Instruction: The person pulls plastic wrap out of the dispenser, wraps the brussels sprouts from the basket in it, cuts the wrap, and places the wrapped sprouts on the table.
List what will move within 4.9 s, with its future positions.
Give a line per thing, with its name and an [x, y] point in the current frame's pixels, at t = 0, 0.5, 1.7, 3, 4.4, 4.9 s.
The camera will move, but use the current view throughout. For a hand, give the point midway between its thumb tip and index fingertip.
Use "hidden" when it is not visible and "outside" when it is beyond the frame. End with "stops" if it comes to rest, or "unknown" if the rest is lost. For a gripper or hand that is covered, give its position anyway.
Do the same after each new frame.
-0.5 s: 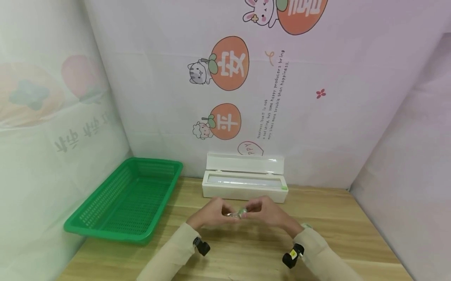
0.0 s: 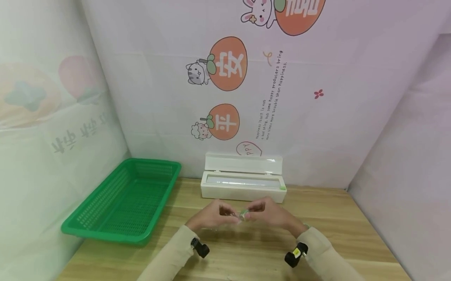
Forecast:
brussels sprout in clear plastic wrap: [243, 215] [245, 212] [238, 204] [232, 206] [236, 208] [239, 207]
left hand: [243, 219] [245, 215] [243, 207] [236, 207] [240, 209] [246, 213]
right hand: [249, 215] [251, 210] [253, 199] [248, 204] [243, 209] [242, 211]

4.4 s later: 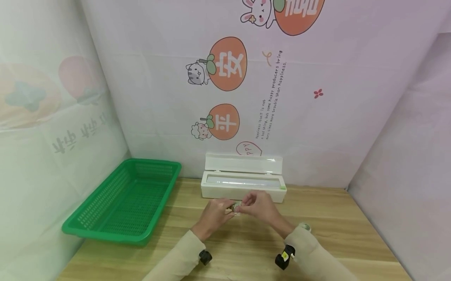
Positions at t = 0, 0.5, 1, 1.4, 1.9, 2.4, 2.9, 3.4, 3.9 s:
brussels sprout in clear plastic wrap: [236, 208] [239, 207] [239, 210] [242, 213] [246, 216] [265, 226] [294, 238] [302, 240] [302, 242]
left hand: [241, 209] [246, 213] [244, 212] [244, 213] [250, 217] [270, 228] [298, 241] [306, 241] [306, 243]
right hand: [243, 208] [242, 210] [243, 214] [245, 217] [252, 216] [269, 230] [296, 242] [305, 244] [305, 245]

